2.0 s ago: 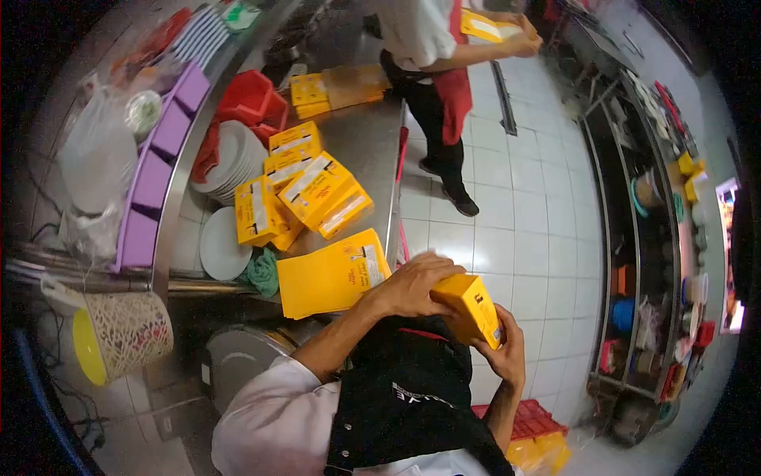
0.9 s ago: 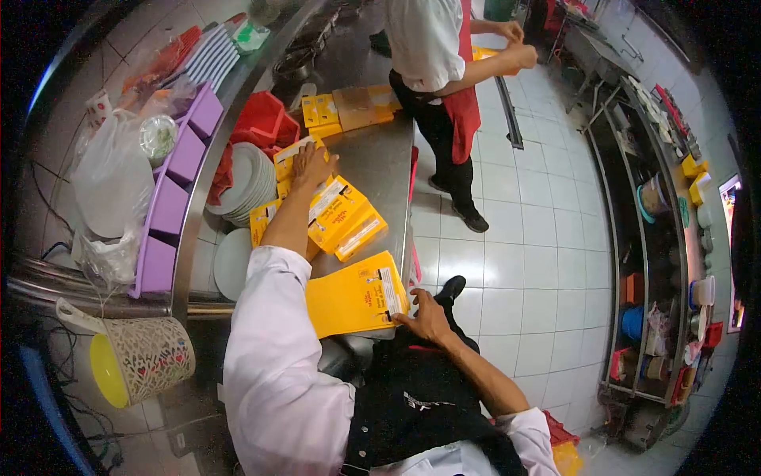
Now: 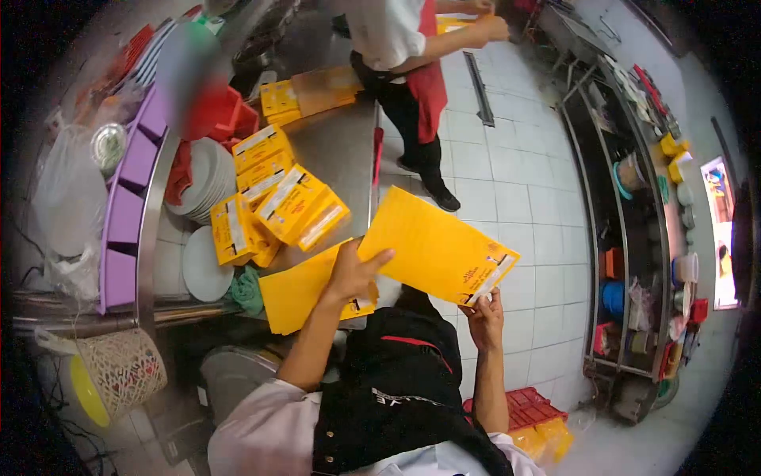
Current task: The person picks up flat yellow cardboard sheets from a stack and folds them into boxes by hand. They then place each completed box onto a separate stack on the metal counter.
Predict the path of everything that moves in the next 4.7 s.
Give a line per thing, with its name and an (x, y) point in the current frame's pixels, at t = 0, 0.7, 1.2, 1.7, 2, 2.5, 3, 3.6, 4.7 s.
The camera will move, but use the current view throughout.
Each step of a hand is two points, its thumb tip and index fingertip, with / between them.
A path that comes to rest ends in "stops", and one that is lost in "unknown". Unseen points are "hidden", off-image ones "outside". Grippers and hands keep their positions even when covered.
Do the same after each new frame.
yellow folding cardboard box: (438, 248) (460, 324) (457, 338) (448, 332) (450, 332) (478, 307) (477, 309) (460, 318) (457, 321)
left hand: (392, 253)/(387, 237) (420, 306)/(409, 288) (420, 344)/(432, 320) (415, 339)/(422, 322) (418, 336)/(423, 324) (439, 292)/(428, 262) (434, 313)/(441, 288) (428, 321)/(429, 302) (428, 316)/(431, 298)
right hand: (480, 298)/(486, 286) (467, 335)/(469, 322) (449, 361)/(456, 344) (443, 354)/(451, 338) (447, 352)/(451, 343) (475, 325)/(491, 318) (461, 329)/(474, 311) (453, 334)/(463, 319) (457, 331)/(465, 316)

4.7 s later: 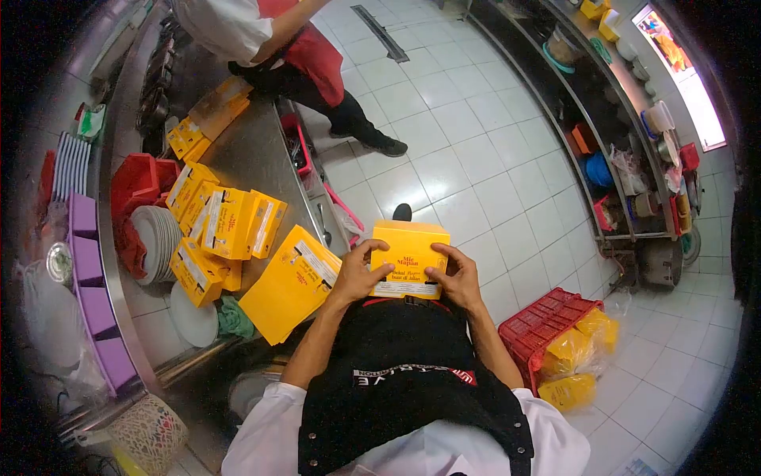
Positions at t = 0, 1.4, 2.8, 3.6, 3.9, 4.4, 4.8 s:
yellow folding cardboard box: (407, 259) (423, 267) (431, 190) (417, 266) (413, 308) (415, 312) (434, 293)
left hand: (392, 265)/(387, 247) (395, 291)/(405, 267) (382, 262)/(371, 252) (389, 277)/(371, 239) (374, 282)/(379, 268) (368, 282)/(374, 277) (388, 282)/(390, 261)
right hand: (428, 268)/(430, 250) (461, 296)/(444, 251) (467, 266)/(475, 261) (449, 274)/(455, 247) (454, 290)/(447, 277) (454, 285)/(444, 287) (454, 260)/(458, 247)

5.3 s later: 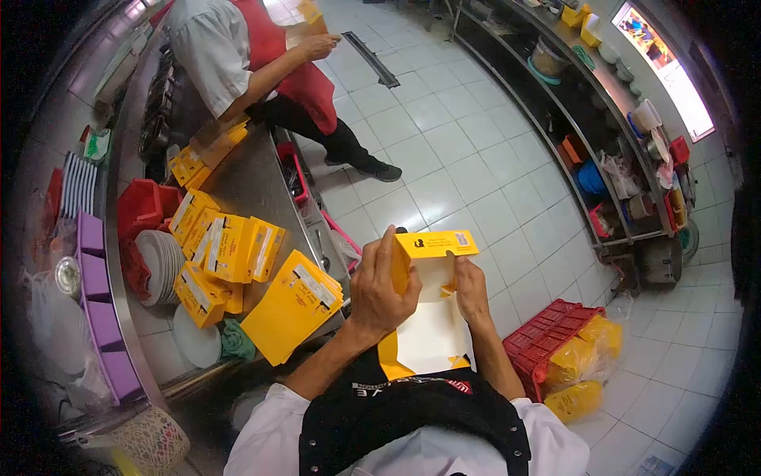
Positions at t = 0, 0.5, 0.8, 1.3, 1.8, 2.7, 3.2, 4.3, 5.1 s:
yellow folding cardboard box: (429, 303) (434, 299) (433, 306) (424, 314) (400, 293) (381, 279) (368, 259) (283, 239) (191, 230)
left hand: (412, 268)/(395, 229) (390, 276)/(395, 252) (403, 312)/(389, 247) (387, 357)/(373, 275) (366, 276)/(366, 257) (369, 266)/(354, 250) (386, 278)/(339, 240) (289, 247)/(276, 242) (185, 235)/(188, 235)
right hand: (455, 257)/(446, 264) (465, 268)/(467, 256) (480, 274)/(479, 255) (463, 317)/(473, 299) (427, 337)/(440, 298) (410, 317)/(413, 285) (406, 295)/(413, 252) (365, 326)/(358, 303) (325, 303)/(332, 276)

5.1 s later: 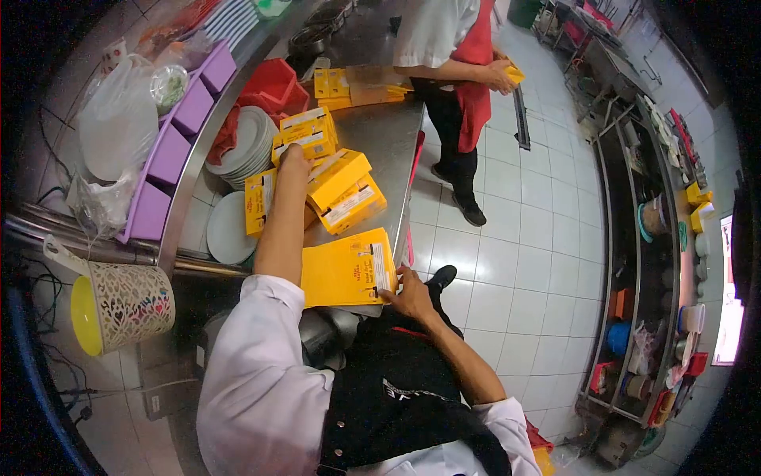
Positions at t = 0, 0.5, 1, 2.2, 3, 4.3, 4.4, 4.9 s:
yellow folding cardboard box: (346, 269) (352, 272) (348, 273) (458, 322) (455, 319) (466, 303) (462, 307) (454, 313)
yellow cardboard box: (337, 177) (324, 181) (333, 189) (356, 201) stops
left hand: (294, 140)/(295, 142) (370, 194)/(343, 155) (360, 207)/(358, 179) (446, 302)/(448, 280) (447, 323)/(452, 306) (450, 313)/(457, 293) (450, 312)/(455, 294) (443, 316)/(445, 307)
right hand: (381, 291)/(400, 273) (396, 282)/(404, 273) (403, 279)/(408, 270) (494, 325)/(505, 325) (469, 336)/(481, 326) (469, 333)/(482, 319) (467, 334)/(479, 321) (465, 334)/(471, 326)

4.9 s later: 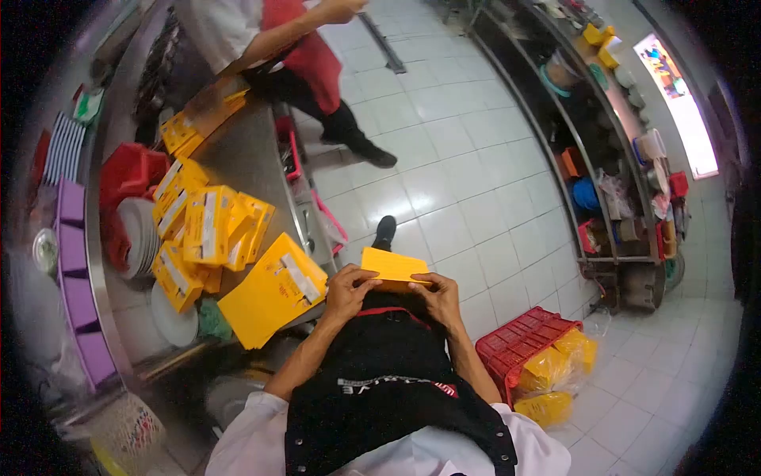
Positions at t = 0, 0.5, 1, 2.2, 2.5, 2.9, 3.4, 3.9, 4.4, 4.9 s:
yellow folding cardboard box: (395, 268) (398, 256) (392, 277) (415, 249) (399, 253) (427, 304) (424, 309) (428, 209) (440, 186) (423, 255)
left hand: (377, 282)/(374, 273) (384, 281)/(380, 262) (377, 273)/(372, 265) (389, 268)/(379, 239) (379, 262)/(385, 236) (366, 308)/(401, 286) (387, 311)/(388, 287) (379, 280)/(371, 265) (377, 262)/(372, 255) (390, 302)/(373, 244)
right hand: (409, 287)/(412, 275) (417, 277)/(419, 267) (415, 275)/(418, 269) (433, 278)/(453, 247) (436, 295)/(439, 252) (476, 314)/(439, 301) (462, 339)/(460, 326) (452, 290)/(457, 280) (454, 276)/(478, 255) (444, 259)/(455, 244)

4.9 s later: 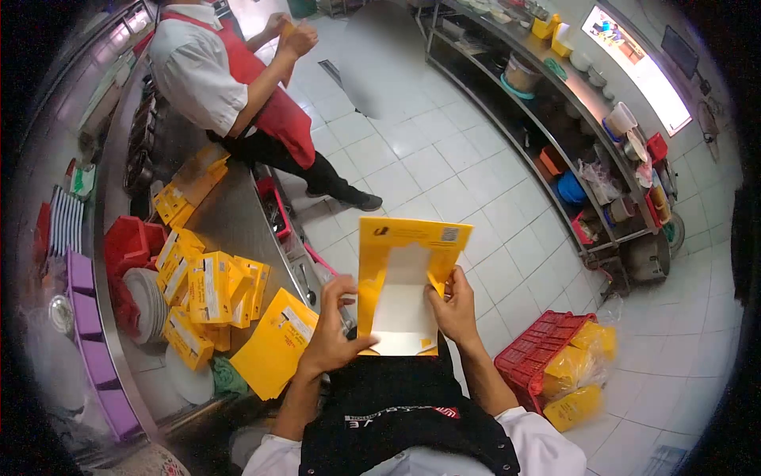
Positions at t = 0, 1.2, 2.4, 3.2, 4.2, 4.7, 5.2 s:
yellow folding cardboard box: (404, 287) (392, 326) (396, 362) (398, 335) (408, 339) (415, 311) (392, 302)
left hand: (379, 334)/(355, 285) (359, 331)/(353, 305) (362, 345)/(363, 329) (353, 319)/(363, 311) (373, 337)/(368, 299) (395, 350)/(368, 294) (359, 299)/(353, 271)
right hand: (426, 286)/(434, 270) (419, 331)/(424, 312) (431, 336)/(425, 328) (431, 314)/(424, 308) (454, 319)/(437, 296) (457, 327)/(455, 298) (427, 341)/(438, 295)

